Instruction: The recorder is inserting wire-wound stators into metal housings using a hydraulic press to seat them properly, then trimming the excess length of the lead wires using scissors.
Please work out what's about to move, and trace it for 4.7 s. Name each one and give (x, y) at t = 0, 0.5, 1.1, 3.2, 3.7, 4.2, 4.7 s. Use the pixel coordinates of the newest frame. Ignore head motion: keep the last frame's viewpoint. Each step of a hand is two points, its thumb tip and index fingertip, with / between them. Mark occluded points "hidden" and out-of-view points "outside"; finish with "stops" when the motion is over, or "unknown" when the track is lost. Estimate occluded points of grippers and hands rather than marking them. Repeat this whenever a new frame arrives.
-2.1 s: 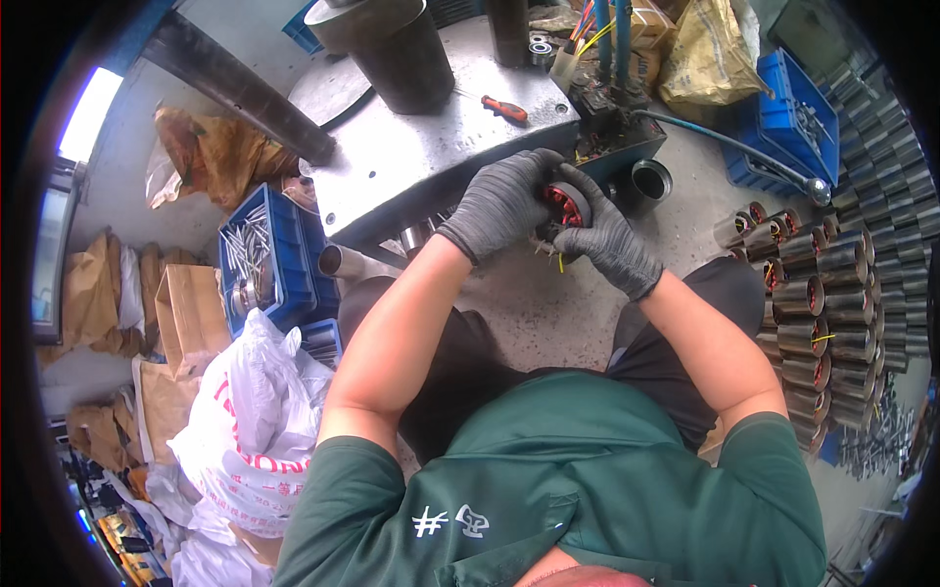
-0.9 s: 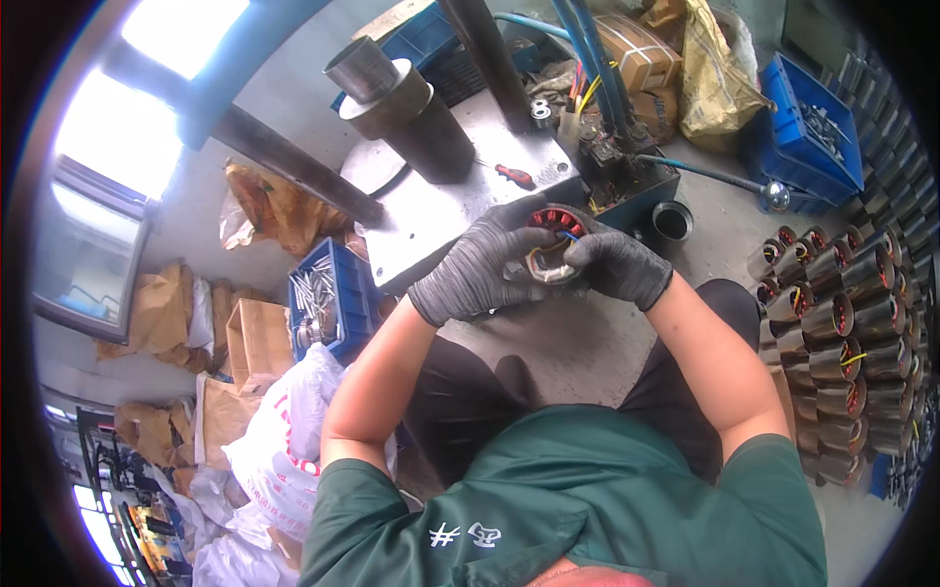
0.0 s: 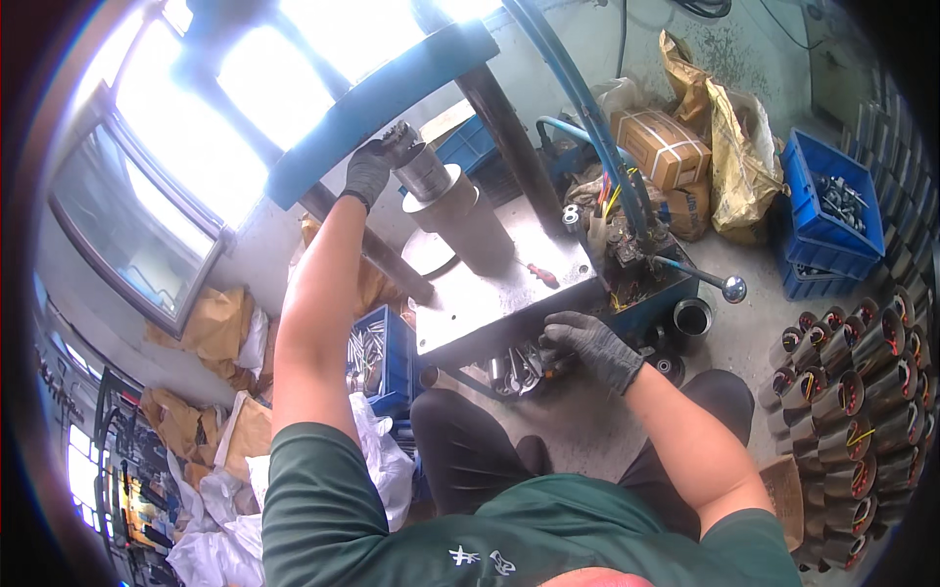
wire-wound stator with red coils: (401, 142) (408, 151) (403, 152) hidden (391, 160) hidden hidden
shiny steel cylindrical housing: hidden hidden hidden (397, 362) (460, 266) (533, 296) (555, 307)
blue press lever with chrome ball knob: (696, 273) (696, 273) (696, 273) (665, 210) (666, 209) (674, 245) (633, 271)
left hand: (410, 150)/(402, 133) (415, 152)/(403, 157) (420, 153)/(400, 138) (370, 374)/(401, 353) (449, 277)/(472, 249) (513, 303)/(538, 277) (527, 301)/(555, 287)
right hand: (549, 330)/(544, 323) (541, 339)/(537, 328) (554, 337)/(550, 327) (686, 135)/(705, 111) (689, 142)/(706, 108) (705, 155)/(703, 130) (550, 310)/(571, 242)

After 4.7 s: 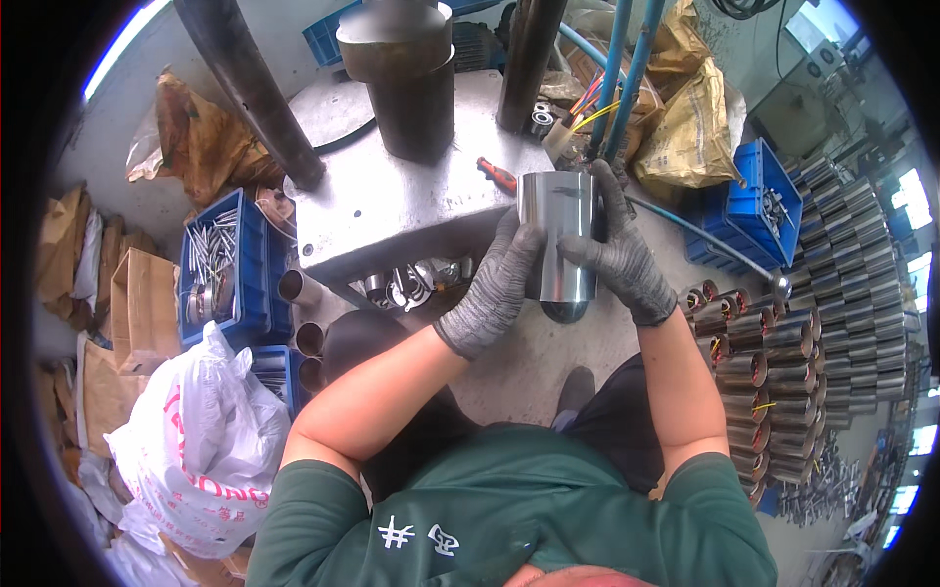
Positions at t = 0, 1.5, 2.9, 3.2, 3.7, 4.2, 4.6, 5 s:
shiny steel cylindrical housing: (557, 236) (558, 245) (559, 251) (600, 196) (554, 208) (503, 200) stops
left hand: (537, 224)/(542, 205) (574, 272)/(539, 206) (530, 241)/(527, 195) (559, 269)/(445, 155) (564, 273)/(518, 183) (483, 201)/(485, 169) (467, 194)/(512, 189) (448, 190)/(514, 188)
right hand: (559, 241)/(594, 160) (566, 261)/(591, 166) (567, 310)/(663, 232) (660, 214)/(634, 165) (594, 227)/(519, 216) (574, 235)/(505, 242) (562, 255)/(541, 217) (564, 260)/(552, 219)

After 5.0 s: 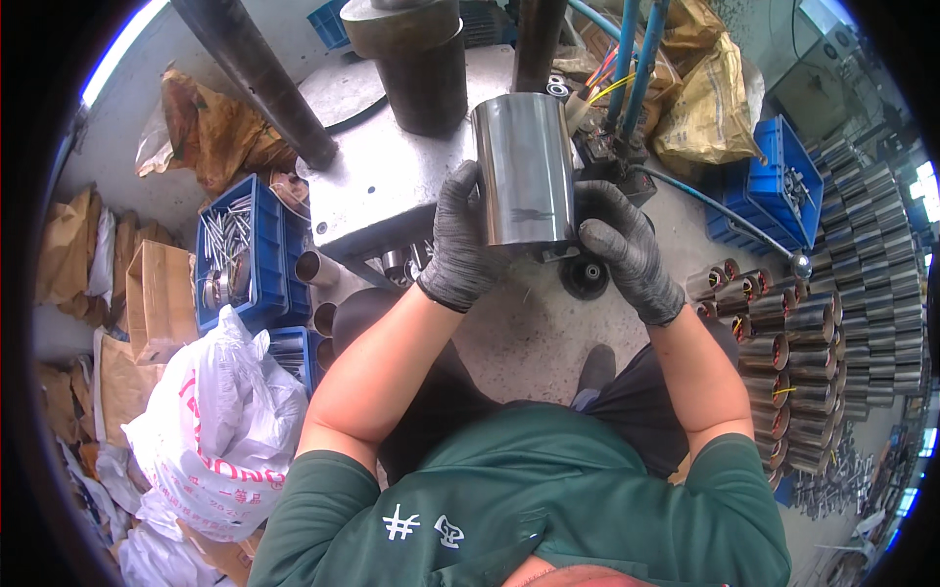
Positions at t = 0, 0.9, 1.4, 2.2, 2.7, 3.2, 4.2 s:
shiny steel cylindrical housing: (523, 170) (558, 201) (560, 204) (546, 205) (554, 213) stops
left hand: (462, 161)/(530, 157) (509, 176)/(554, 184) (526, 179)/(562, 184) (525, 193)/(552, 185) (538, 206)/(549, 183) (507, 189)/(557, 193) (524, 193)/(562, 189)
right hand: (583, 229)/(570, 188) (589, 205)/(588, 160) (591, 196)/(588, 160) (564, 248)/(592, 154) (554, 261)/(601, 151) (589, 271)/(595, 160) (601, 219)/(598, 158)

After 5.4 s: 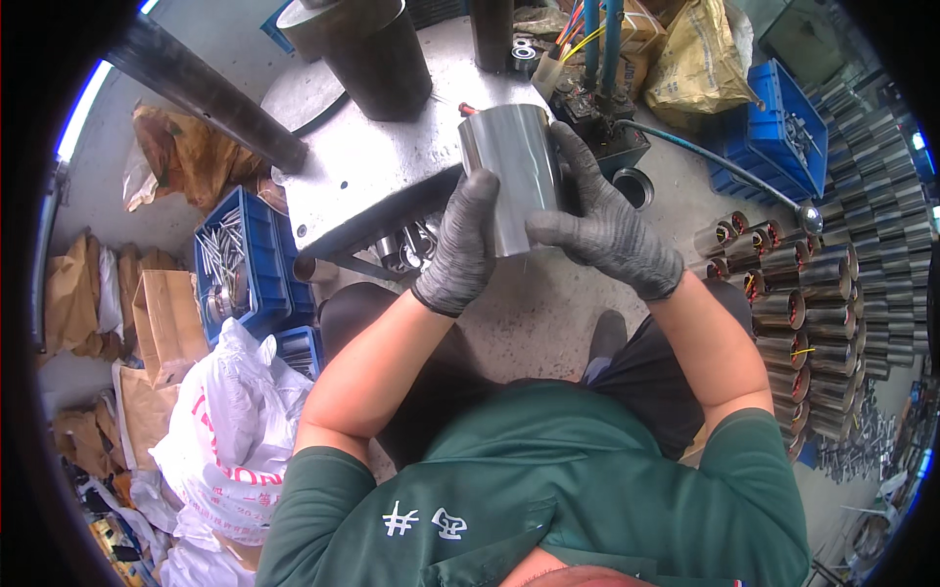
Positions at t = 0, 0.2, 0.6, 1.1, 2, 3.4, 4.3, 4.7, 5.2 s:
shiny steel cylindrical housing: (513, 179) (509, 183) (470, 140) (342, 102) outside hidden hidden outside outside
blue press lever with chrome ball knob: (724, 160) (724, 160) (724, 160) (721, 136) (703, 54) (714, 133) (693, 141) (693, 151) (689, 156)
left hand: (476, 167)/(522, 151) (484, 182)/(517, 155) (416, 134)/(486, 121) (327, 122)/(364, 80) unknown
right hand: (531, 230)/(550, 130) (522, 217)/(550, 131) (702, 141)/(703, 115) (783, 117)/(783, 105) unknown

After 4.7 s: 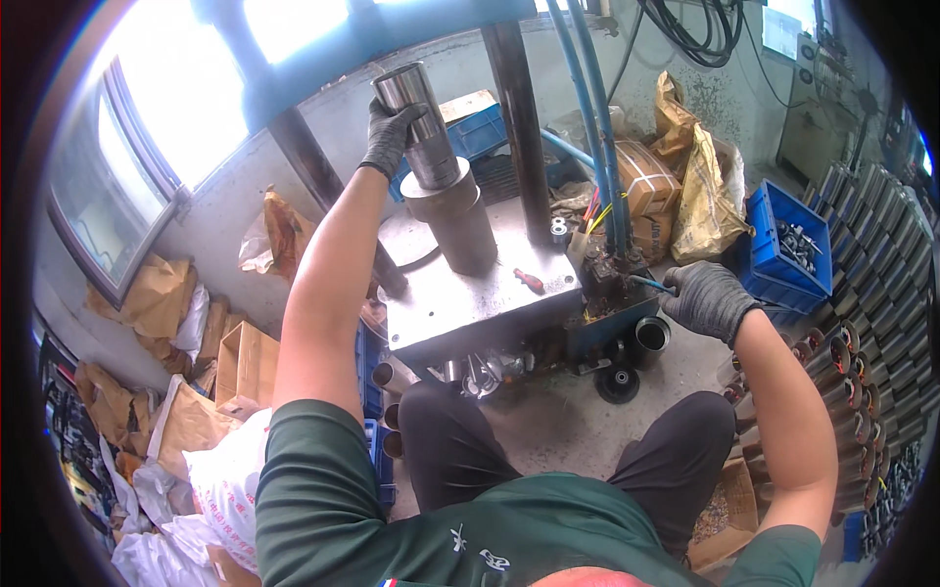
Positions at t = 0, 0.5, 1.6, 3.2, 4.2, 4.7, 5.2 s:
shiny steel cylindrical housing: (410, 106) (416, 107) (420, 119) (427, 131) (429, 139) (433, 144) (436, 145)
blue press lever with chrome ball knob: (667, 289) (662, 293) (654, 314) (652, 314) (646, 300) (651, 308) (652, 307)
left hand: (423, 106)/(397, 94) (432, 113)/(404, 111) (444, 144)/(409, 131) (424, 139)/(418, 133) (431, 138)/(418, 127) (439, 143)/(419, 136) (443, 144)/(422, 134)
right hand: (667, 298)/(676, 294) (687, 330)/(680, 320) (689, 368)/(702, 370) (690, 366)/(693, 360) (697, 346)/(691, 329) (699, 359)/(695, 351) (701, 363)/(698, 355)

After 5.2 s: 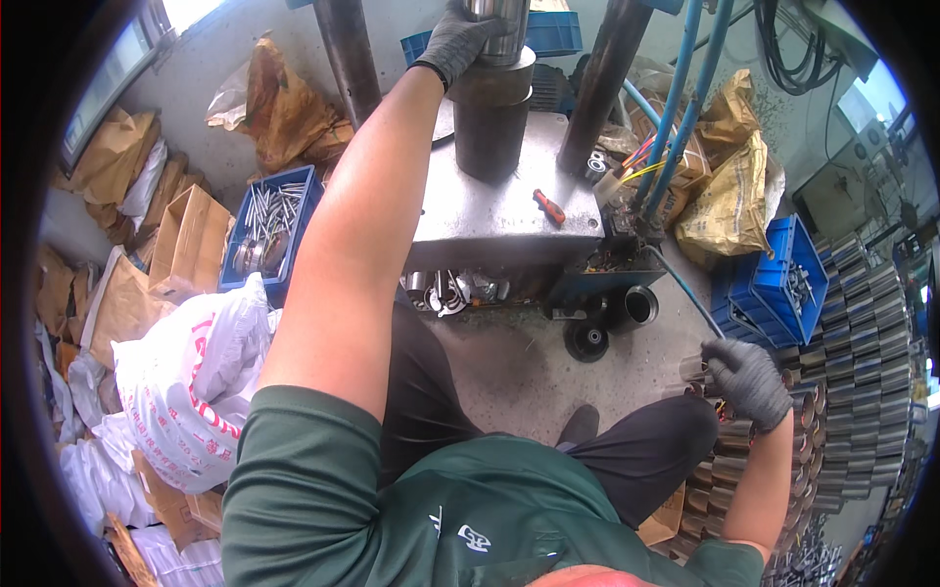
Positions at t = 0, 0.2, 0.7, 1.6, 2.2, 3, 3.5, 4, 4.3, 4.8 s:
wire-wound stator with red coils: hidden hidden hidden hidden hidden hidden hidden (487, 121) (588, 231) (708, 363)
shiny steel cylindrical housing: (498, 21) (495, 21) (499, 22) (487, 17) (469, 169) (426, 135) (431, 138) (488, 136) (579, 233) (701, 366)
dull grey metal spacer sleeve: (499, 54) (499, 54) (499, 54) (499, 54) (517, 196) (522, 212) (516, 37) (491, 34) stops
blue press lever with chrome ball knob: (692, 298) (691, 301) (695, 303) (720, 211) (705, 272) (720, 292) stops
left hand: (511, 21)/(484, 3) (504, 22)/(478, 7) (514, 21)/(487, 5) (507, 30)/(475, 8) (469, 171)/(487, 160) (433, 136)/(439, 135) (436, 140)/(452, 134) (494, 166)/(479, 122) (553, 264)/(568, 191) (534, 300)/(562, 268)
right hand: (709, 371)/(706, 359) (711, 369)/(708, 356) (713, 364)/(708, 349) (759, 111)/(765, 121) (745, 284)/(756, 257) (535, 234)/(545, 200) (499, 59)/(533, 30) (540, 101)/(534, 113) (600, 258)/(586, 234) (707, 375)/(702, 378)

